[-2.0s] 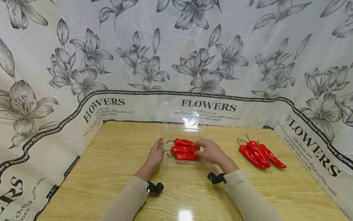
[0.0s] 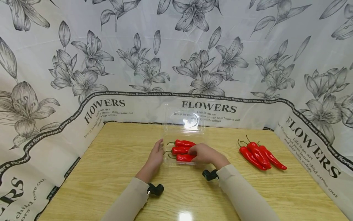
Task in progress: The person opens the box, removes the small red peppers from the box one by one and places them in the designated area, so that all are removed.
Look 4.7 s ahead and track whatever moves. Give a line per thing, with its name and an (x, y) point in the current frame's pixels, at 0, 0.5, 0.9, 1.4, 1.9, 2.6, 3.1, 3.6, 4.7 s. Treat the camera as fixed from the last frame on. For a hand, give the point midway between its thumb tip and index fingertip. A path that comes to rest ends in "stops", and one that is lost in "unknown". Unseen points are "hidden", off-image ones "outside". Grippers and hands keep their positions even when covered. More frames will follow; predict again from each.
red chili pepper: (186, 158) (186, 156) (187, 153) (190, 147) (199, 145) (211, 143) (220, 142) (229, 143) (249, 143)
right hand: (195, 158) (195, 156) (195, 154) (198, 149) (207, 146) (219, 144) (228, 144) (237, 144) (257, 144)

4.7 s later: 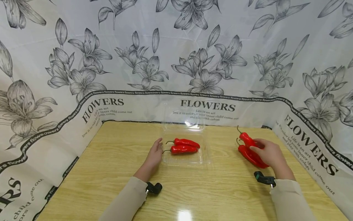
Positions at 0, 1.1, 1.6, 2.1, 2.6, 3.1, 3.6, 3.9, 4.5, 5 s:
red chili pepper: (248, 141) (264, 144) (264, 146) (262, 147) (261, 147) (264, 150) (266, 153) stops
right hand: (255, 143) (272, 147) (272, 150) (271, 150) (269, 148) (255, 144) (234, 139) (220, 138) (200, 142) (192, 146)

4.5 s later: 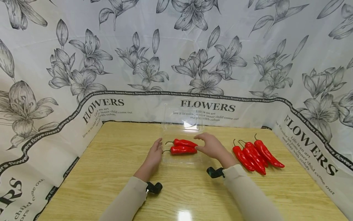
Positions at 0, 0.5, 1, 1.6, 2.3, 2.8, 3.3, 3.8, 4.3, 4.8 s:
red chili pepper: (183, 150) (183, 150) (183, 150) (180, 152) (180, 153) (181, 147) (191, 141) (207, 138) (224, 140) (237, 143)
right hand: (200, 142) (192, 146) (188, 149) (187, 152) (186, 153) (187, 149) (197, 142) (213, 139) (230, 141) (243, 143)

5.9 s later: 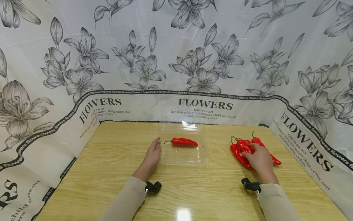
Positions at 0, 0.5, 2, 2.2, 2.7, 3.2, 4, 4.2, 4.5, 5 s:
right hand: (251, 149) (250, 150) (227, 140) (222, 139) (211, 137) (203, 135) (190, 138) (189, 139) (187, 142) (188, 145)

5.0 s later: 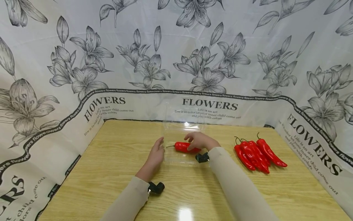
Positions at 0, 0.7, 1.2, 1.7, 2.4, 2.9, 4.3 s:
red chili pepper: (186, 147) (186, 147) (188, 143) (194, 137) (214, 134) (231, 134) (260, 143)
right hand: (191, 145) (192, 146) (195, 142) (201, 137) (220, 133) (237, 134) (267, 144)

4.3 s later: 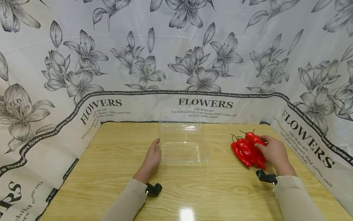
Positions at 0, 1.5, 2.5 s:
right hand: (262, 141) (261, 145) (245, 134)

